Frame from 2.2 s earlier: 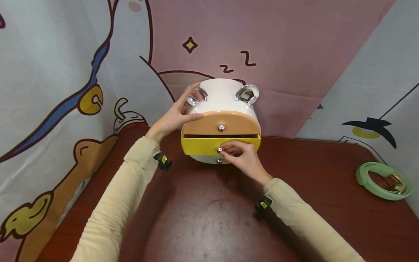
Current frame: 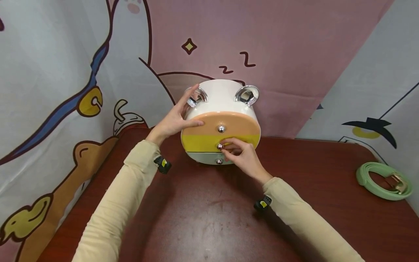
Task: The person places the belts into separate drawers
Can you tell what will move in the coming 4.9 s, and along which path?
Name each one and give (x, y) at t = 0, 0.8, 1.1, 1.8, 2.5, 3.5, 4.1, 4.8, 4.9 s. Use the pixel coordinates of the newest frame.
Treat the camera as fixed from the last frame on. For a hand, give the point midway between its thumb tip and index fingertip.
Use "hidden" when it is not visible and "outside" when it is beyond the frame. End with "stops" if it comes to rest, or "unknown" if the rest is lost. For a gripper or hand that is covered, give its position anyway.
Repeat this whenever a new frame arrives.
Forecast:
pale green drawer: (218, 159) (218, 158) (219, 159) (219, 158) (219, 158) (219, 158) (220, 161) (220, 168) (220, 169)
right hand: (226, 148) (224, 160) (222, 163) (221, 163) (221, 162) (218, 163) (220, 167) (219, 183) (219, 184)

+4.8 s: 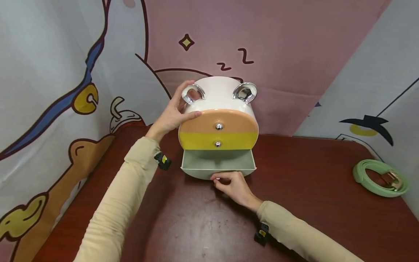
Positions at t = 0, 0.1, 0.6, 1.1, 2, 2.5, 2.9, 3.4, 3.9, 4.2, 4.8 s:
pale green drawer: (218, 166) (218, 167) (219, 170) (219, 173) stops
right hand: (217, 181) (217, 182) (219, 187) (219, 194) (217, 204) (220, 206) (226, 204) (244, 192) (260, 176) (266, 170) (283, 166)

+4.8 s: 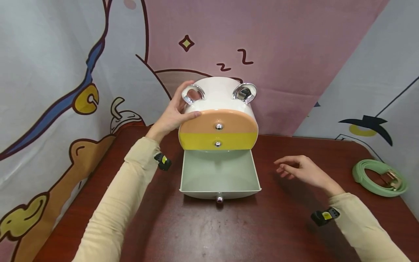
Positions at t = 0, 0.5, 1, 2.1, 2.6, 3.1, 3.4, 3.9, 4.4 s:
coiled green belt: (380, 178) (380, 178) (380, 178) (380, 178) (379, 178) (375, 178) (362, 178) (347, 178) (340, 178)
right hand: (283, 166) (299, 165) (318, 168) (376, 170) (411, 181) (402, 185) (389, 181) (370, 174) (364, 176)

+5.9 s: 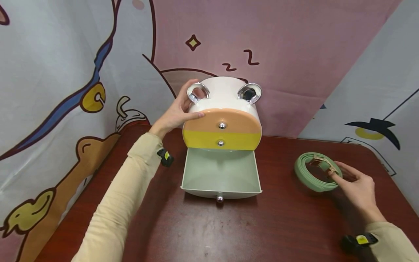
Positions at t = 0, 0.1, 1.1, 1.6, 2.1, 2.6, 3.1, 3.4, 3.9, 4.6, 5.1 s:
coiled green belt: (318, 172) (317, 172) (298, 172) (289, 173) (283, 175) (274, 174) (266, 171) (262, 171) (247, 171) (229, 170) (221, 169)
right hand: (340, 168) (339, 168) (317, 166) (309, 167) (301, 167) (291, 164) (285, 160) (281, 161) (266, 160) (245, 158) (234, 158)

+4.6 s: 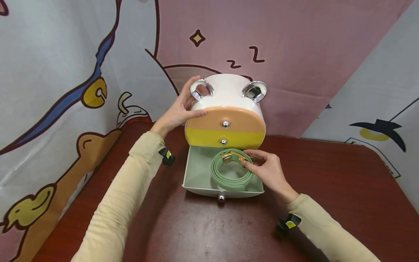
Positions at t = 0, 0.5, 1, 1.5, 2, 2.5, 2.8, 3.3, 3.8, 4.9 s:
coiled green belt: (232, 170) (222, 167) (224, 169) (231, 170) stops
right hand: (248, 157) (236, 157) (236, 156) (236, 157) (238, 167) (234, 180) (233, 188) (230, 198) (228, 204) (226, 199)

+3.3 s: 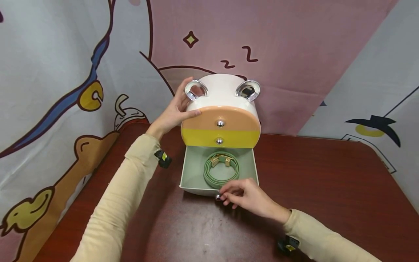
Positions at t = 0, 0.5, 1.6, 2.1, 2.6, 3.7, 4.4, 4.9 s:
pale green drawer: (219, 173) (219, 173) (220, 171) (218, 168) (219, 165) (219, 161) (219, 156) (219, 154)
right hand: (226, 197) (224, 202) (223, 198) (220, 189) (221, 181) (222, 173) (221, 163) (222, 157)

